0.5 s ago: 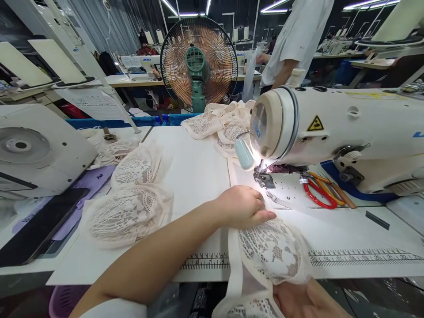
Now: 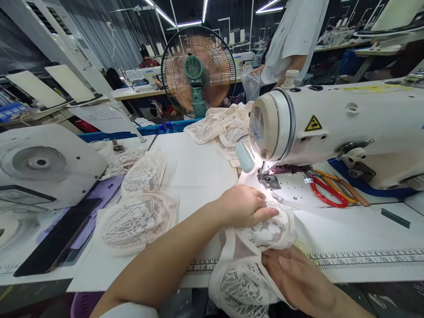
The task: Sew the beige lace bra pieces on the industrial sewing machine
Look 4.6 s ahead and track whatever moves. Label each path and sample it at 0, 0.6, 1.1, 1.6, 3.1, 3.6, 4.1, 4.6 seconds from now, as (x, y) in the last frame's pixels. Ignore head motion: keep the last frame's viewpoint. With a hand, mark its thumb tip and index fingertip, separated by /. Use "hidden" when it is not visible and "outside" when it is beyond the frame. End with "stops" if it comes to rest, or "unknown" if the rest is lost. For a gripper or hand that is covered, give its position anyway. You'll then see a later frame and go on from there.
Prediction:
beige lace bra: (252, 252) (248, 244) (247, 239) (242, 243) (245, 234) (242, 229) (243, 221) (239, 229)
left hand: (278, 213)/(262, 217) (288, 234)/(261, 214) (274, 223)/(262, 197) (257, 223)/(259, 221) (262, 211)/(261, 206) (256, 200)/(262, 200) (252, 190)/(258, 186) (264, 211)/(260, 205)
right hand: (279, 256)/(250, 235) (266, 240)/(267, 234) (264, 237)/(244, 227) (288, 206)/(275, 206) (278, 214)/(267, 207) (282, 215)/(266, 206) (279, 217)/(268, 206) (276, 225)/(270, 216)

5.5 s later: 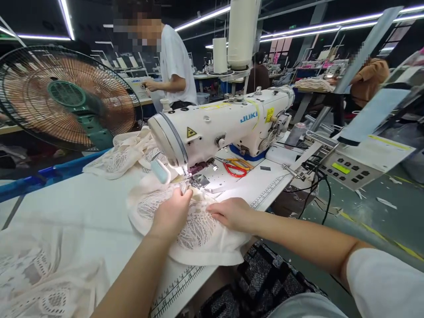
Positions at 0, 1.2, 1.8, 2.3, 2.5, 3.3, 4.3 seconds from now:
beige lace bra: (189, 221) (184, 221) (187, 240) (175, 233) (172, 231) (161, 221) (159, 224)
left hand: (180, 207)/(185, 204) (176, 199)/(180, 205) (185, 214)/(189, 211) (162, 197)/(157, 193) (158, 196)/(152, 192) (153, 197)/(149, 188) (150, 200)/(147, 189)
right hand: (212, 215)/(207, 212) (262, 185)/(257, 189) (211, 236)/(199, 227) (179, 228)/(176, 214) (181, 229)/(178, 220) (173, 234)/(172, 222) (172, 229)/(169, 224)

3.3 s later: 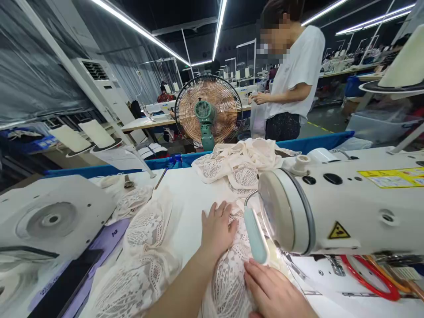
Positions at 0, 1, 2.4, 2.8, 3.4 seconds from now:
beige lace bra: (233, 261) (232, 265) hidden hidden (242, 252)

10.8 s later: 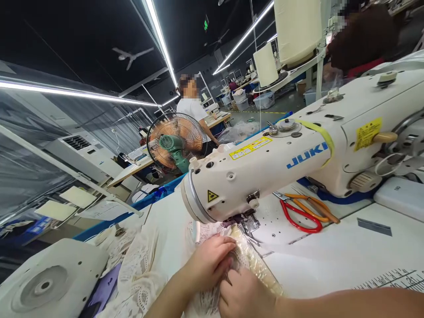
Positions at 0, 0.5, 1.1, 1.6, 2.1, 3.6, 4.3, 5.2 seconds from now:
beige lace bra: (215, 261) (213, 268) (224, 271) (225, 272) (231, 283) (238, 273) (234, 272) (236, 267)
left hand: (228, 260)/(240, 252) (224, 263)/(226, 232) (237, 279)/(226, 272) (240, 269)/(244, 259) (238, 271)/(235, 264) (254, 265)/(246, 240) (256, 272)/(246, 249) (257, 268)/(247, 238)
right hand: (221, 293)/(227, 304) (230, 289)/(234, 301) (261, 298)/(257, 306) (263, 305)/(262, 309) (256, 289)/(254, 294) (265, 273)/(261, 282) (258, 278)/(251, 277) (260, 269)/(254, 269)

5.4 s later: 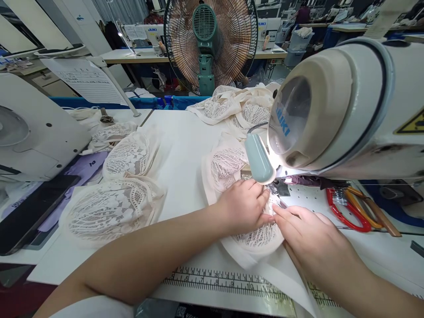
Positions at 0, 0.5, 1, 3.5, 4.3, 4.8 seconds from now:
beige lace bra: (246, 210) (243, 205) (250, 201) (238, 163) (236, 155) (233, 151)
left hand: (278, 221)/(267, 191) (278, 246)/(266, 218) (254, 232)/(254, 190) (276, 234)/(263, 235) (269, 220)/(264, 218) (270, 232)/(264, 223)
right hand: (294, 230)/(275, 222) (300, 238)/(290, 248) (284, 229)/(276, 220) unknown

